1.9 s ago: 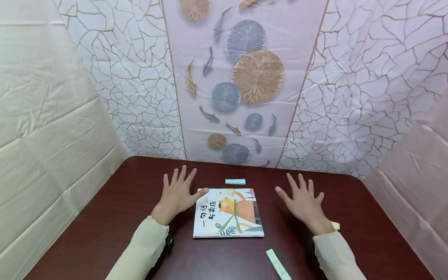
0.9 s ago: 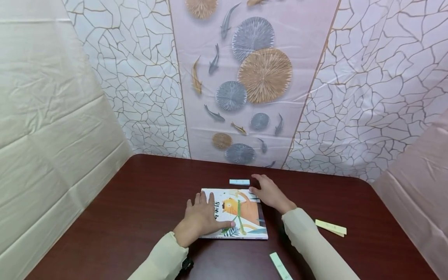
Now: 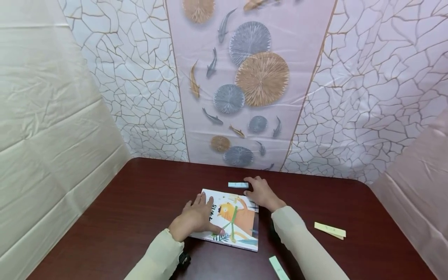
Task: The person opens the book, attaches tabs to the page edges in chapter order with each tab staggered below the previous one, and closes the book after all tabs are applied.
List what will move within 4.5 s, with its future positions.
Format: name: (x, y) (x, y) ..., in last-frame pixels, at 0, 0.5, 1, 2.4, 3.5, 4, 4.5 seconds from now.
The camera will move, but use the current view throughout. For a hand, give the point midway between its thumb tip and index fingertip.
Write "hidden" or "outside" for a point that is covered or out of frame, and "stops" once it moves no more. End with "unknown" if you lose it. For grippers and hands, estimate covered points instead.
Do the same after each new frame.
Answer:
illustrated children's book: (227, 219) (222, 223) (220, 223) (217, 222) (219, 218) (218, 219) (224, 219)
blue sticky tab pad: (238, 185) (238, 185) (244, 188) (272, 201) (277, 199) stops
left hand: (222, 213) (218, 214) (218, 211) (231, 218) (232, 218) (225, 216) (221, 213)
right hand: (248, 185) (247, 185) (254, 188) (282, 201) (284, 199) (278, 196) (258, 205)

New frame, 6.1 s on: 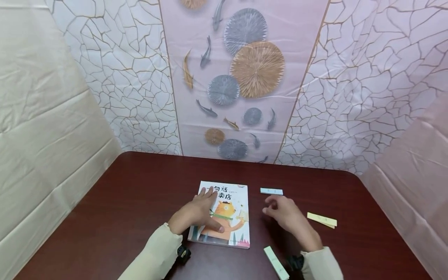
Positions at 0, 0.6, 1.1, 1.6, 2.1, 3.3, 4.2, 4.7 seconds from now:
yellow sticky tab pad: (322, 220) (320, 219) (317, 217) (289, 205) (275, 206) (273, 215) stops
right hand: (269, 205) (313, 213) (313, 215) (287, 205) (273, 206) (275, 215) (271, 215) (268, 214)

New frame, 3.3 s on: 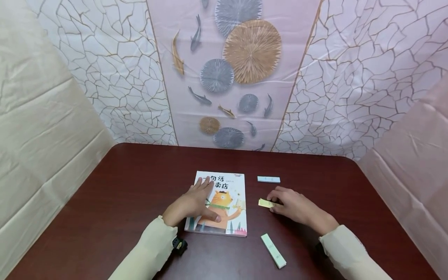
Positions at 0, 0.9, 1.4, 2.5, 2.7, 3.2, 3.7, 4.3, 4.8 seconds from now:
green sticky tab pad: (274, 250) (274, 250) (274, 250) (274, 250) (274, 250) (273, 250) (269, 247) (269, 226) (269, 227)
right hand: (273, 204) (268, 205) (265, 204) (264, 203) (264, 202) (271, 240) (272, 245) (272, 226) (274, 225)

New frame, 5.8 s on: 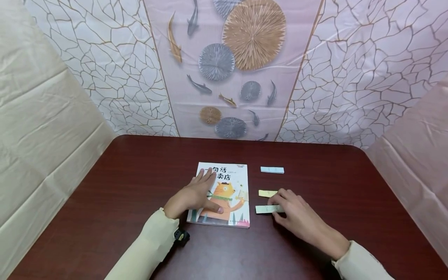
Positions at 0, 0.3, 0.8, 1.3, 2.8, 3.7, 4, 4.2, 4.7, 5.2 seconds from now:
green sticky tab pad: (270, 209) (271, 204) (272, 202) (273, 208) (274, 211) (278, 185) stops
right hand: (276, 209) (277, 203) (277, 202) (277, 207) (279, 203) (281, 185) (277, 186) (277, 183) (277, 155) (270, 161)

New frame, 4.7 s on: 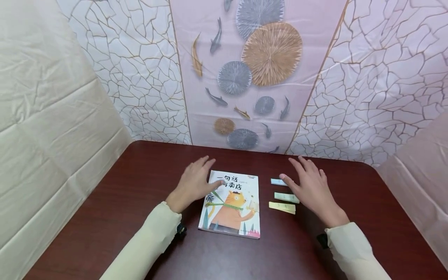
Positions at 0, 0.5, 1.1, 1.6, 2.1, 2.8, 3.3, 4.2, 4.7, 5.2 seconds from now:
illustrated children's book: (232, 203) (232, 203) (232, 203) (233, 204) (231, 202) (234, 208) (221, 205) (215, 205) stops
left hand: (223, 170) (227, 177) (239, 217) (239, 216) (237, 202) (228, 175) (196, 180) (176, 196) (231, 184) (239, 179)
right hand: (289, 167) (281, 172) (257, 182) (254, 180) (262, 184) (228, 197) (248, 209) (250, 211) stops

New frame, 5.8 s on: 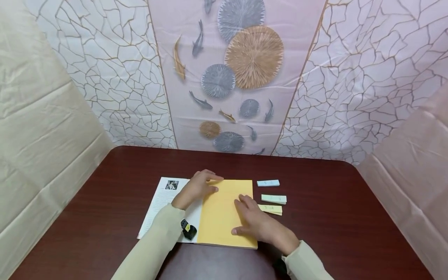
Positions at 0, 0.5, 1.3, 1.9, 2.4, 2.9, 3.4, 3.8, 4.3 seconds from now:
left hand: (225, 183) (223, 184) (211, 171) (173, 186) (185, 182) (204, 205) stops
right hand: (238, 214) (250, 183) (216, 196) (201, 217) (201, 217) (205, 210) (213, 212) (221, 205) (248, 185)

